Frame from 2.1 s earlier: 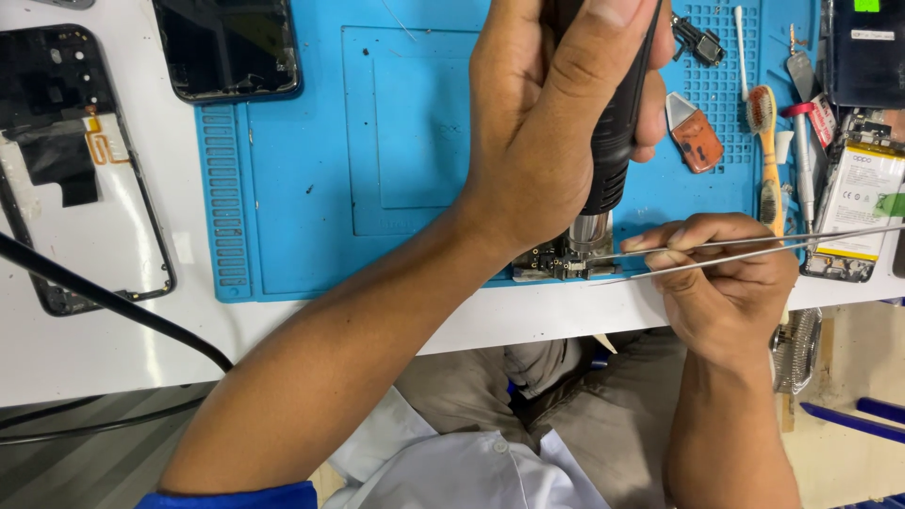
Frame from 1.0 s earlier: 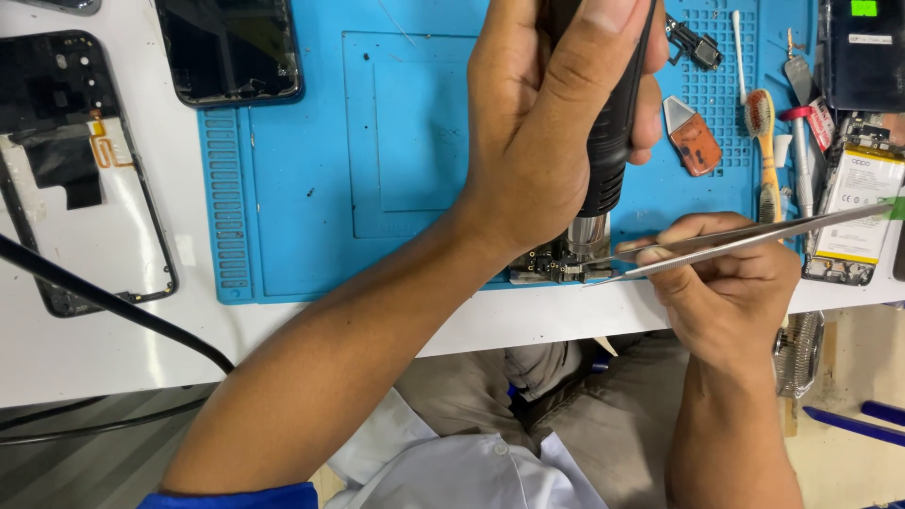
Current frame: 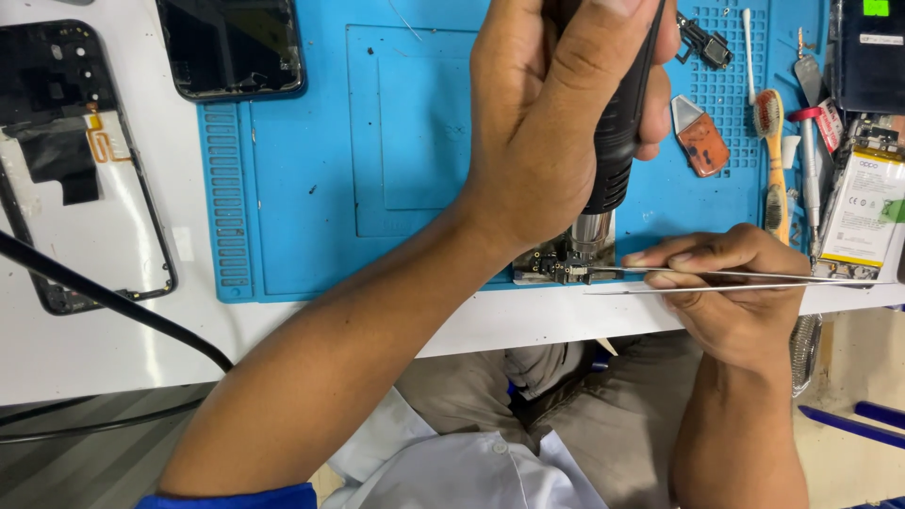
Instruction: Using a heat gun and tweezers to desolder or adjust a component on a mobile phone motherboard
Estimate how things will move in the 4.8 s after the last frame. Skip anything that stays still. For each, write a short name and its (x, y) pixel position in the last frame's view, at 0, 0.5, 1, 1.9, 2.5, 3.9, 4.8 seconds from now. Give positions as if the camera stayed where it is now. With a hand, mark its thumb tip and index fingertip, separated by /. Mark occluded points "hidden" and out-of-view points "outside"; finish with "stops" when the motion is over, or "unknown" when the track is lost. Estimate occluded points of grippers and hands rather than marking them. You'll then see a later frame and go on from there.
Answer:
metal tweezers: (738, 281) (740, 274) (745, 269) (744, 261) (740, 265) (732, 236) (733, 258)
right hand: (666, 286)/(681, 268) (666, 281)/(682, 263) (649, 274)/(671, 260) (659, 273)/(677, 257) (649, 275)/(665, 258) (643, 260)/(657, 236) (648, 273)/(653, 253)

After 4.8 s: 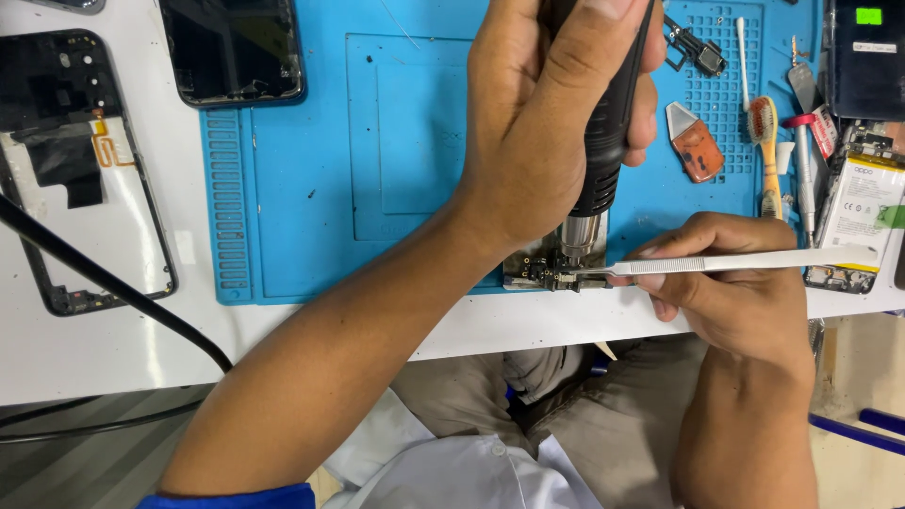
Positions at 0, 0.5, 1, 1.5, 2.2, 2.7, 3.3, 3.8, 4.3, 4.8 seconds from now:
metal tweezers: (728, 263) (727, 265) (727, 262) (716, 263) (714, 263) (716, 264) (732, 272) (730, 291) (725, 279) (722, 276)
right hand: (644, 278)/(649, 257) (634, 280)/(639, 257) (642, 274)/(645, 261) (645, 279)/(637, 255) (643, 277)/(635, 253) (649, 276)/(640, 254) (648, 294)/(636, 265) (642, 292)/(631, 272) (636, 287)/(640, 267) (636, 290)/(638, 264)

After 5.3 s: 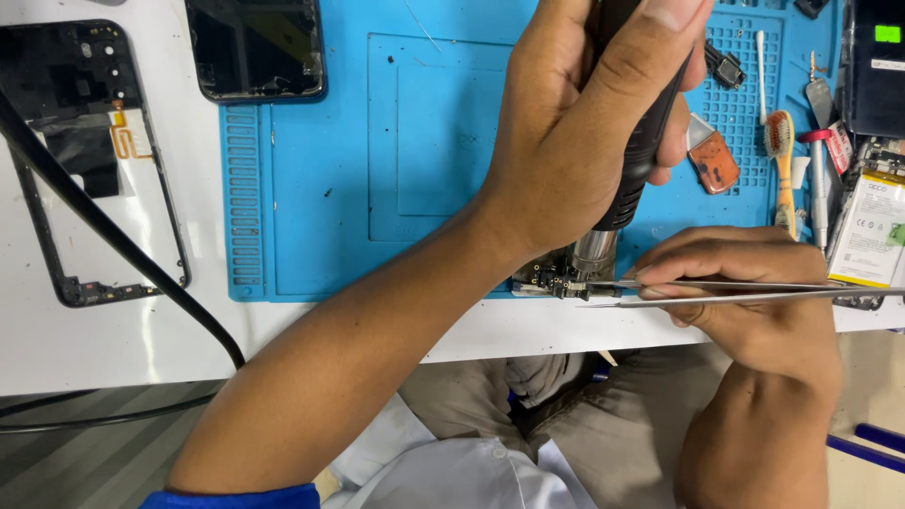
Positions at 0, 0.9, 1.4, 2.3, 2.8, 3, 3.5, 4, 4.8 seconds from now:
metal tweezers: (747, 293) (708, 378) (734, 323) (735, 316) (751, 304) (750, 317) (726, 342) (730, 325) (730, 323)
right hand: (653, 300)/(643, 276) (636, 327)/(636, 316) (651, 312)/(646, 292) (655, 308)/(644, 288) (657, 300)/(637, 276) (650, 303)/(637, 285) (643, 314)/(640, 300) (649, 309)/(642, 295) (643, 307)/(641, 292)

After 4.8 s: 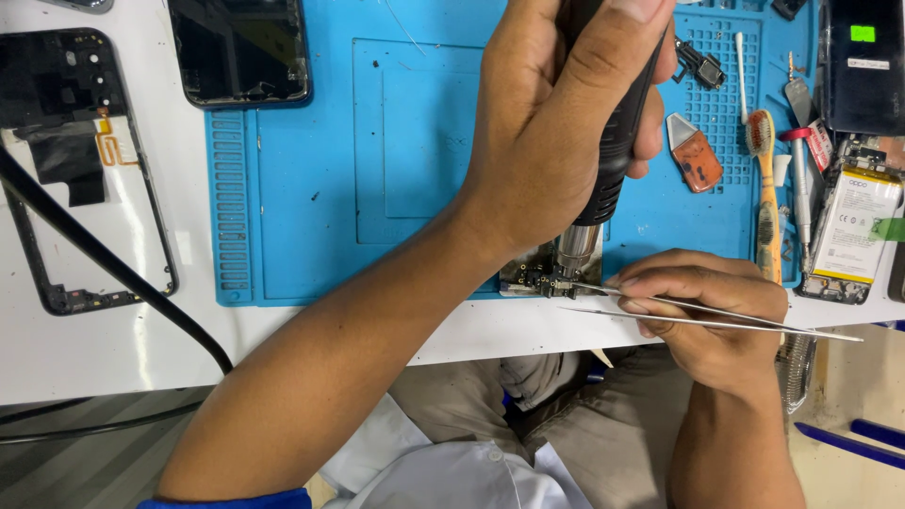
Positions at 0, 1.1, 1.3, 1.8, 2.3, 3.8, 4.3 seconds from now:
metal tweezers: (715, 318) (705, 356) (712, 348) (719, 330) (733, 322) (739, 322) (749, 319)

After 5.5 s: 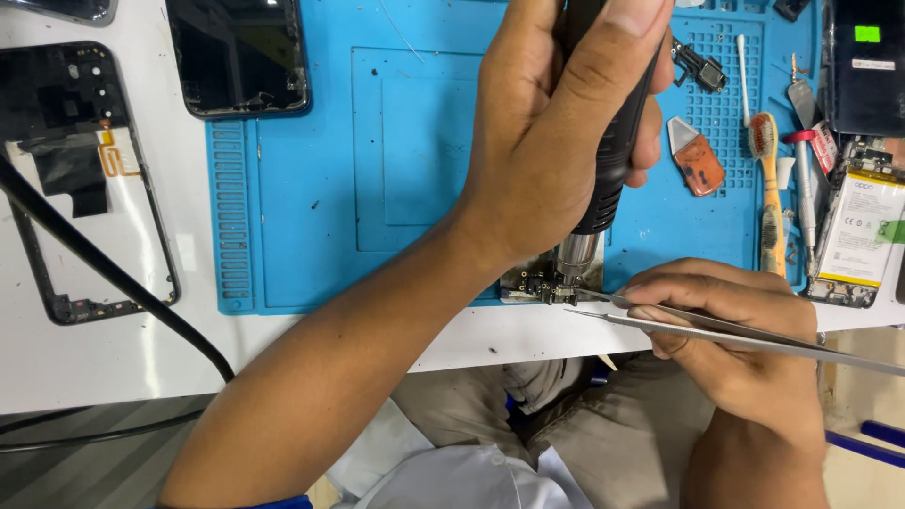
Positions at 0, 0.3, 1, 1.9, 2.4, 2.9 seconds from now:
black heat gun: (621, 88) (628, 85) (489, 20) (49, 130) outside outside
metal tweezers: (740, 336) (739, 341) (855, 374) (849, 404) (776, 397) (781, 409)
left hand: (643, 8)/(652, 38) outside/(658, 30) outside unknown
right hand: (646, 314)/(633, 297) (645, 314)/(633, 299) (794, 365)/(827, 355) (833, 411)/(833, 383) (832, 409)/(820, 391) (807, 417)/(794, 395)

